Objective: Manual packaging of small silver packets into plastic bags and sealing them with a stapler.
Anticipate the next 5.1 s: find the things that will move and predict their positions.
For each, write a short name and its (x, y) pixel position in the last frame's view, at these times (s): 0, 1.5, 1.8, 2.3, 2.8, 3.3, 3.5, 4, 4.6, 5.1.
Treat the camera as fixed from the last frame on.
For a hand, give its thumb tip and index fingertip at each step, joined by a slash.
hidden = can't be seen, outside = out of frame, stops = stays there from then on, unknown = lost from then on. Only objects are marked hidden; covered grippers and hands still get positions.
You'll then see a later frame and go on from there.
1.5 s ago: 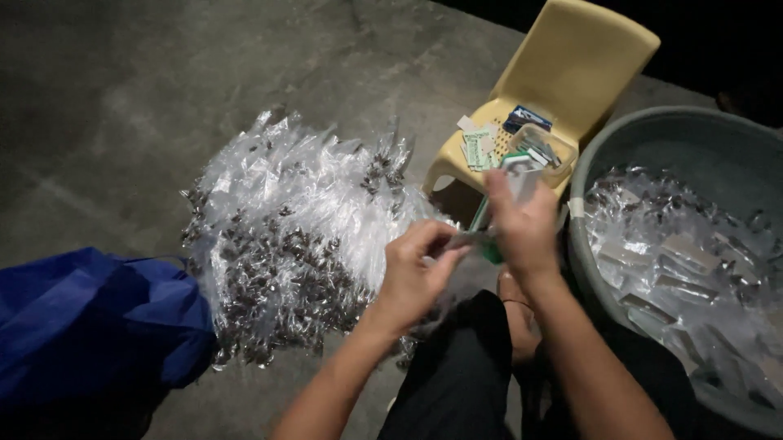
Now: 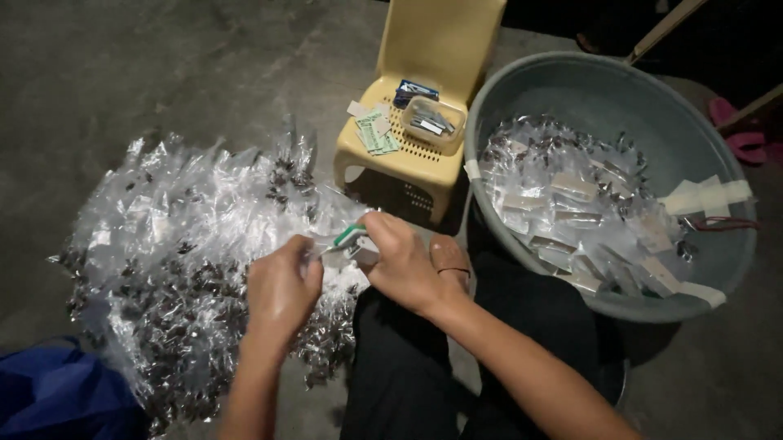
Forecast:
green and white stapler: (355, 241) hidden hidden hidden (612, 205) (466, 168) (482, 199) (528, 221) (415, 189) (423, 185)
bundle of clear packets on a label card: (328, 244) (637, 126) (646, 174) hidden hidden hidden hidden hidden hidden hidden
green printed label card with clear packets: hidden hidden hidden hidden (366, 130) (415, 173) (440, 199) (485, 212) (362, 206) (355, 210)
left hand: (321, 265)/(318, 251) (354, 275)/(355, 259) (367, 267)/(367, 254) (375, 167)/(371, 149) (364, 138)/(361, 141) (384, 165)/(381, 160) (300, 192)/(301, 185) (279, 259)/(276, 254) (281, 192)/(281, 207) (341, 220)/(315, 168)
right hand: (354, 251)/(356, 235) (690, 94)/(678, 103) (645, 212)/(660, 197) (617, 247)/(624, 246) (592, 207)/(599, 204) (434, 180)/(448, 163) (457, 197)/(467, 181) (504, 212)/(513, 210) (385, 207)/(392, 187) (383, 203)/(389, 181)

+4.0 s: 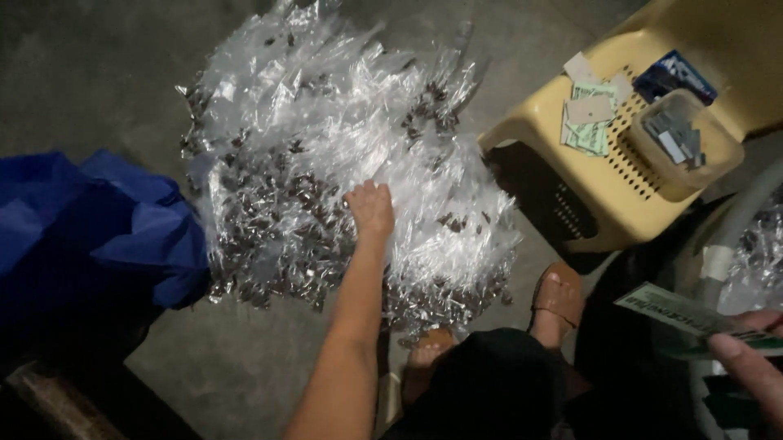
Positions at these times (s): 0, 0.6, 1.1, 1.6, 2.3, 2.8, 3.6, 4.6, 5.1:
green and white stapler: (746, 373) (677, 318) outside outside (705, 325) (764, 364) (665, 332) outside outside
green printed label card with clear packets: (679, 313) (567, 282) outside (618, 403) (577, 395) (638, 297) (557, 307) (563, 432) (552, 380)
left hand: (385, 203)/(384, 194) (467, 207)/(454, 225) outside/(706, 415) (567, 410)/outside (592, 384)/(600, 366) (442, 193)/(450, 185) (436, 213)/(430, 201) outside (528, 362)/(532, 366)
right hand: (714, 337)/(727, 339) (601, 305)/(639, 290) (706, 436)/outside (713, 398)/outside (719, 260)/(658, 275) (719, 315)/(734, 312) (594, 334)/(633, 306) (643, 417)/(730, 433) outside

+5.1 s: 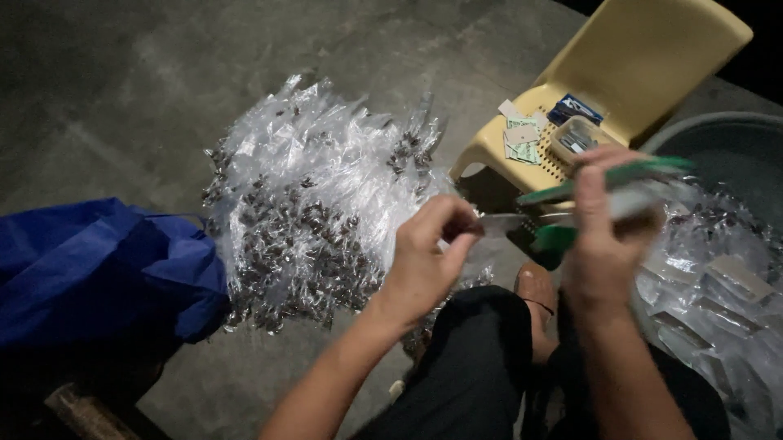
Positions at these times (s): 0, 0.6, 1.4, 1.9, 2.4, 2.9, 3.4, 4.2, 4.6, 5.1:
green and white stapler: (599, 202) (622, 191) (647, 265) (614, 219) (553, 194) (573, 211) (561, 216) (558, 194) (579, 198) (540, 201)
green printed label card with clear packets: (492, 235) (493, 208) (574, 240) (534, 218) (474, 191) (490, 234) (475, 232) (495, 245) (483, 238) (494, 243)
left hand: (478, 233)/(478, 224) (480, 203)/(480, 190) (391, 235)/(386, 233) (401, 207)/(404, 208) (504, 248)/(487, 227) (494, 225)/(509, 221) (493, 229)/(481, 204) (496, 236)/(483, 227) (487, 236)/(474, 228) (508, 253)/(492, 241)
right hand: (578, 165)/(580, 178) (571, 175)/(581, 173) (628, 238)/(633, 232) (565, 229)/(576, 218) (503, 201)/(520, 187) (512, 220)/(538, 200) (509, 210)/(535, 206) (545, 164)/(542, 183) (632, 149)/(576, 182) (533, 160)/(532, 194)

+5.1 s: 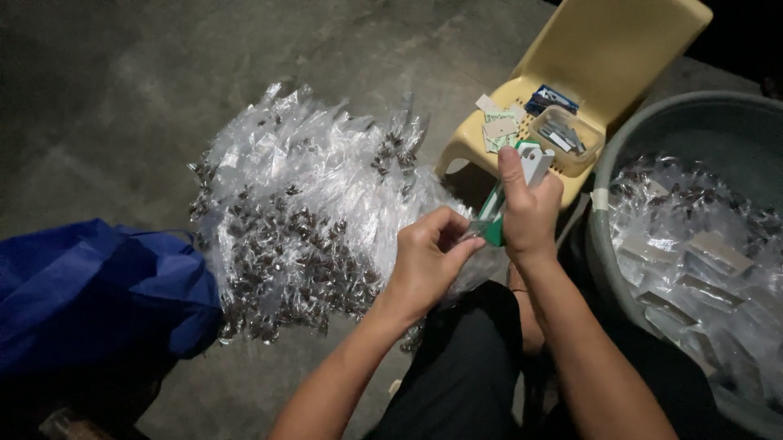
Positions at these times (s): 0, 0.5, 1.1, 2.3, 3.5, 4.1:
green and white stapler: (514, 189) (538, 219) (508, 226) (515, 233) outside (782, 328)
green printed label card with clear packets: (472, 235) (470, 224) (471, 225) (481, 234) outside hidden
left hand: (487, 244)/(470, 233) (465, 221)/(433, 207) (463, 231)/(459, 215) (489, 263)/(505, 210) (440, 268)/(441, 260) (490, 137)/(486, 124)
right hand: (504, 150)/(507, 183) (491, 225)/(509, 216) (480, 225)/(502, 211) (528, 267)/(518, 224) outside (748, 323)/(750, 328)

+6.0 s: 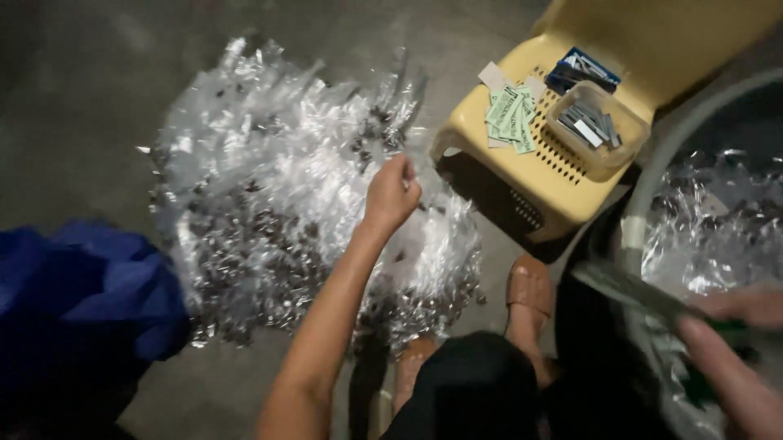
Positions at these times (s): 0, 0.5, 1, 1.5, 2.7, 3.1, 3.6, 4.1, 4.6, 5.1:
green and white stapler: hidden (523, 300) outside (633, 321) (675, 318) (664, 296) (449, 299) (562, 398) (593, 379) (591, 266)
green printed label card with clear packets: hidden (437, 303) (456, 416) (403, 379) (592, 274) (536, 290) (373, 298) (408, 423) (403, 371) (412, 307)
left hand: (412, 182)/(409, 176) (402, 346)/(393, 331) (436, 427)/(463, 429) (403, 371)/(384, 343) (371, 217)/(366, 219) (359, 219)/(357, 225) (349, 348)/(332, 335) (387, 428)/outside (382, 359)/(373, 356) (401, 299)/(408, 281)

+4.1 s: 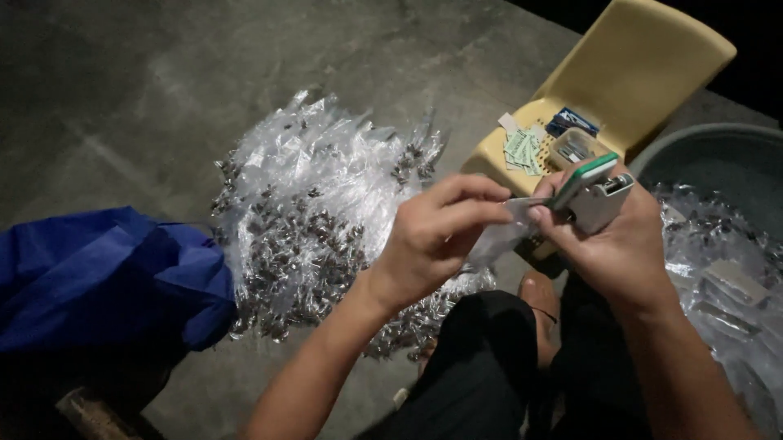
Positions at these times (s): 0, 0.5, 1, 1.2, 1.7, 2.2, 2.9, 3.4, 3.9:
green and white stapler: (590, 196) (604, 190) (595, 183) (593, 200) (649, 261) (615, 221) (555, 217) (574, 228) (555, 225)
green printed label card with clear packets: (508, 222) (490, 228) (480, 221) (524, 201) (588, 229) (540, 219) (480, 203) (493, 257) (471, 235)
left hand: (495, 229)/(513, 208) (473, 228)/(474, 214) (472, 217)/(479, 202) (503, 199)/(510, 183) (400, 250)/(404, 244) (420, 229)/(403, 228) (507, 260)/(475, 210) (504, 240)/(516, 232) (481, 236)/(467, 215)
right hand: (530, 211)/(559, 187) (579, 159)/(590, 157) (576, 155)/(579, 161) (546, 206)/(556, 186) (629, 235)/(636, 232) (567, 232)/(583, 212) (506, 220)/(528, 204) (515, 236)/(541, 216) (511, 222)/(534, 208)

